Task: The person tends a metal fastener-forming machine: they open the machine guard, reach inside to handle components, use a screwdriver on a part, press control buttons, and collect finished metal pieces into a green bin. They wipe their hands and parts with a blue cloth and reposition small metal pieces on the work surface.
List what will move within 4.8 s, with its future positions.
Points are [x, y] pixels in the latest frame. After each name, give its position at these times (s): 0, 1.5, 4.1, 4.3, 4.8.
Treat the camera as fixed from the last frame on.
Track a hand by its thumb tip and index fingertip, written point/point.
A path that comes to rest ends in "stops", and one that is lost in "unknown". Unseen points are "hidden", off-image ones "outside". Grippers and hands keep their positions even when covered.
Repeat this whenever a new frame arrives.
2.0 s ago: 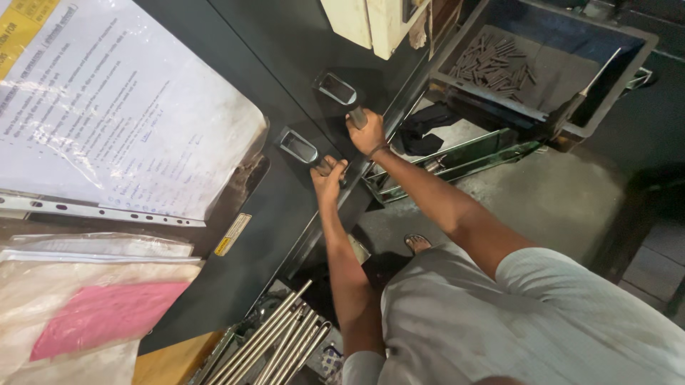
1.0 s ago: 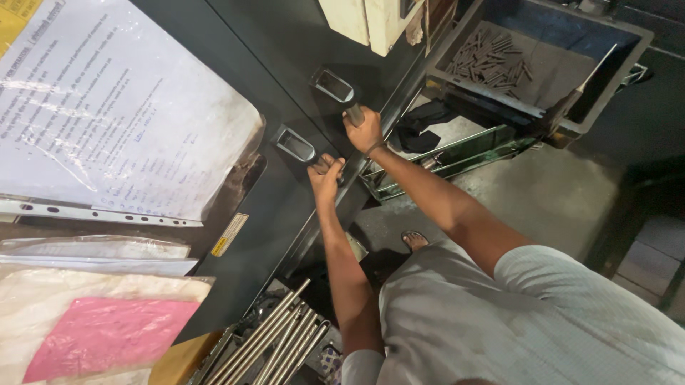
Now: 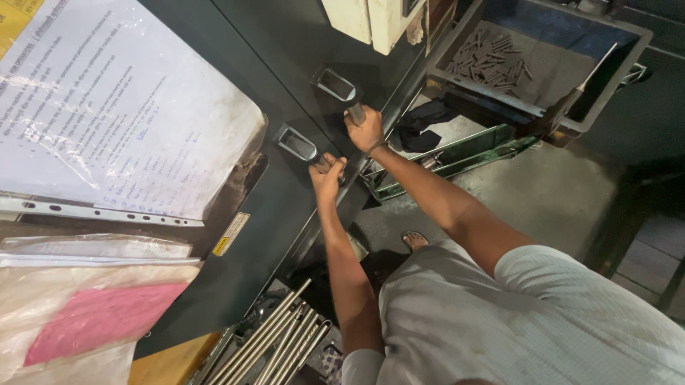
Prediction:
dark sliding machine door with paper sheets: [174, 171] [227, 165] [83, 383] stops
dark sliding machine door with handle: [308, 53] [345, 44] [380, 113] stops
short shiny metal sleeve: hidden hidden hidden [292, 167] [284, 238]
left hand: [343, 154]/[333, 162] [376, 149]/[363, 155] [315, 218]/[309, 216] [300, 188]/[280, 181] [307, 235]/[300, 230]
right hand: [344, 111]/[347, 110] [379, 107]/[381, 105] unknown

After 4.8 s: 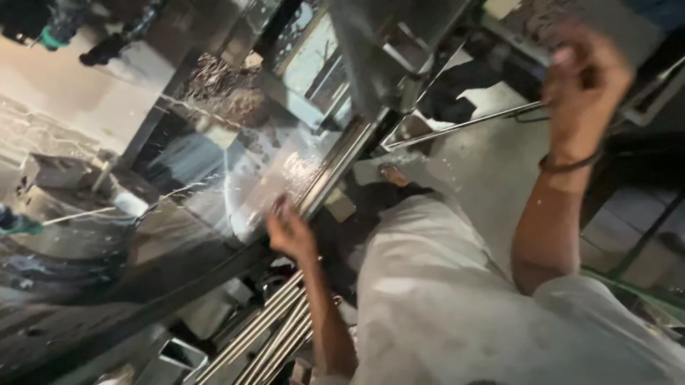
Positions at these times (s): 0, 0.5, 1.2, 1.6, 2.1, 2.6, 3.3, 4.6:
short shiny metal sleeve: [265, 212] [258, 322] [207, 345] [203, 347] [201, 351] [203, 346] stops
left hand: [289, 203]/[281, 197] [251, 305]/[246, 303] [196, 330]/[195, 332] [192, 330]/[188, 332] [190, 332]/[188, 335] [190, 330]/[189, 332] stops
right hand: [550, 53]/[555, 42] [507, 57]/[503, 48] [423, 140]/[430, 113] [304, 238]/[305, 236] [205, 206]/[197, 203] [120, 153]/[112, 143] [124, 146]/[134, 152] unknown

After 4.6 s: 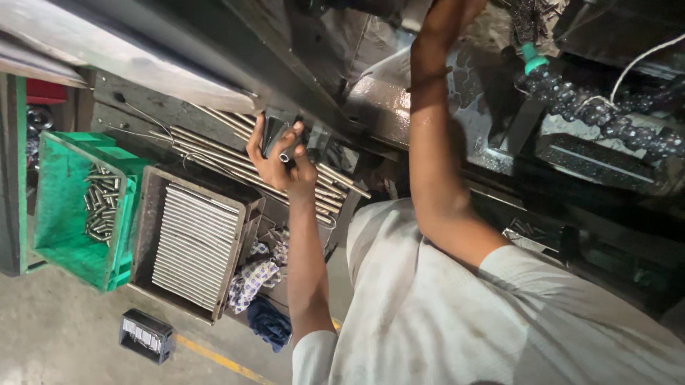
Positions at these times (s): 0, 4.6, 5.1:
short shiny metal sleeve: [285, 157] outside outside
left hand: [298, 139]/[291, 135] outside outside

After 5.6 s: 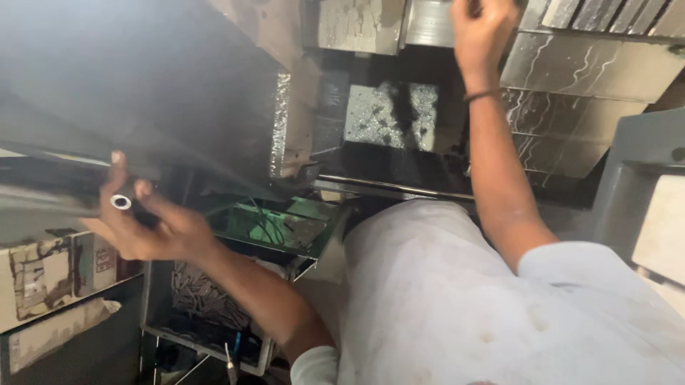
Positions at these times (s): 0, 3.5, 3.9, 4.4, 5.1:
sliding machine guard with window and caution label: [118, 112] [143, 131] [259, 143] [351, 178] [310, 212]
short shiny metal sleeve: [121, 202] [268, 230] [411, 281] [606, 319] [326, 304]
left hand: [123, 195]/[102, 188] [290, 221]/[288, 213] [437, 278]/[438, 275] [628, 331]/[635, 325] [364, 293]/[358, 281]

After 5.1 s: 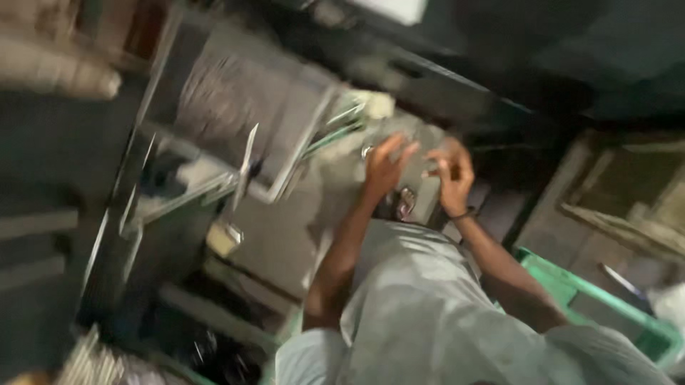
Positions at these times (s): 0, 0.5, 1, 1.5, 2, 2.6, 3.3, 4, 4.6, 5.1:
short shiny metal sleeve: [368, 153] [297, 269] [262, 261] [245, 320] [271, 306] [267, 304] [302, 295] [311, 277] [312, 274] [252, 268]
long black-handled screwdriver-like tool: [243, 176] [243, 176] [210, 166] [246, 307] [247, 319] [245, 319] [268, 293] [270, 284] [263, 279] [201, 276]
left hand: [418, 147]/[414, 134] [291, 264]/[296, 261] [254, 263]/[255, 256] [241, 325]/[240, 315] [265, 312]/[266, 302] [261, 308]/[262, 298] [304, 294]/[298, 293] [312, 275]/[302, 274] [310, 272]/[303, 272] [254, 266]/[251, 264]
right hand: [437, 162]/[442, 141] [273, 201]/[272, 137] [237, 198]/[217, 168] [282, 275]/[256, 278] [283, 281]/[264, 286] [280, 277]/[261, 281] [294, 254]/[288, 256] [295, 245]/[294, 244] [296, 241]/[295, 239] [260, 250]/[257, 240]

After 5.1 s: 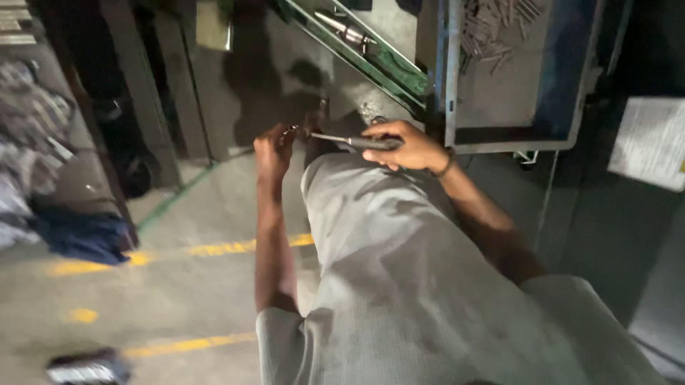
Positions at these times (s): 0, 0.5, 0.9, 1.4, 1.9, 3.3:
short shiny metal sleeve: [290, 132] [395, 146] [441, 233] [437, 279] [477, 331] [452, 381]
long black-handled screwdriver-like tool: [351, 141] [471, 133] [454, 114] [452, 87] stops
small thin metal pin tool: hidden hidden hidden hidden [376, 321] [426, 365]
left hand: [294, 132]/[293, 127] [398, 156]/[407, 148] [437, 245]/[453, 231] [439, 285]/[447, 275] [475, 335]/[475, 332] [452, 384]/[450, 384]
right hand: [366, 157]/[360, 139] [419, 131]/[454, 132] [380, 170]/[391, 164] [380, 329]/[372, 334] [373, 321]/[367, 327] [418, 368]/[416, 361]

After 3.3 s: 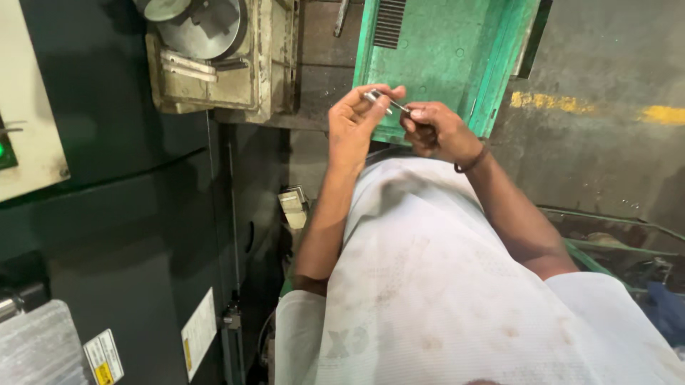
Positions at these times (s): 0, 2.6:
left hand: [378, 96]/[379, 88] [321, 198]/[323, 191]

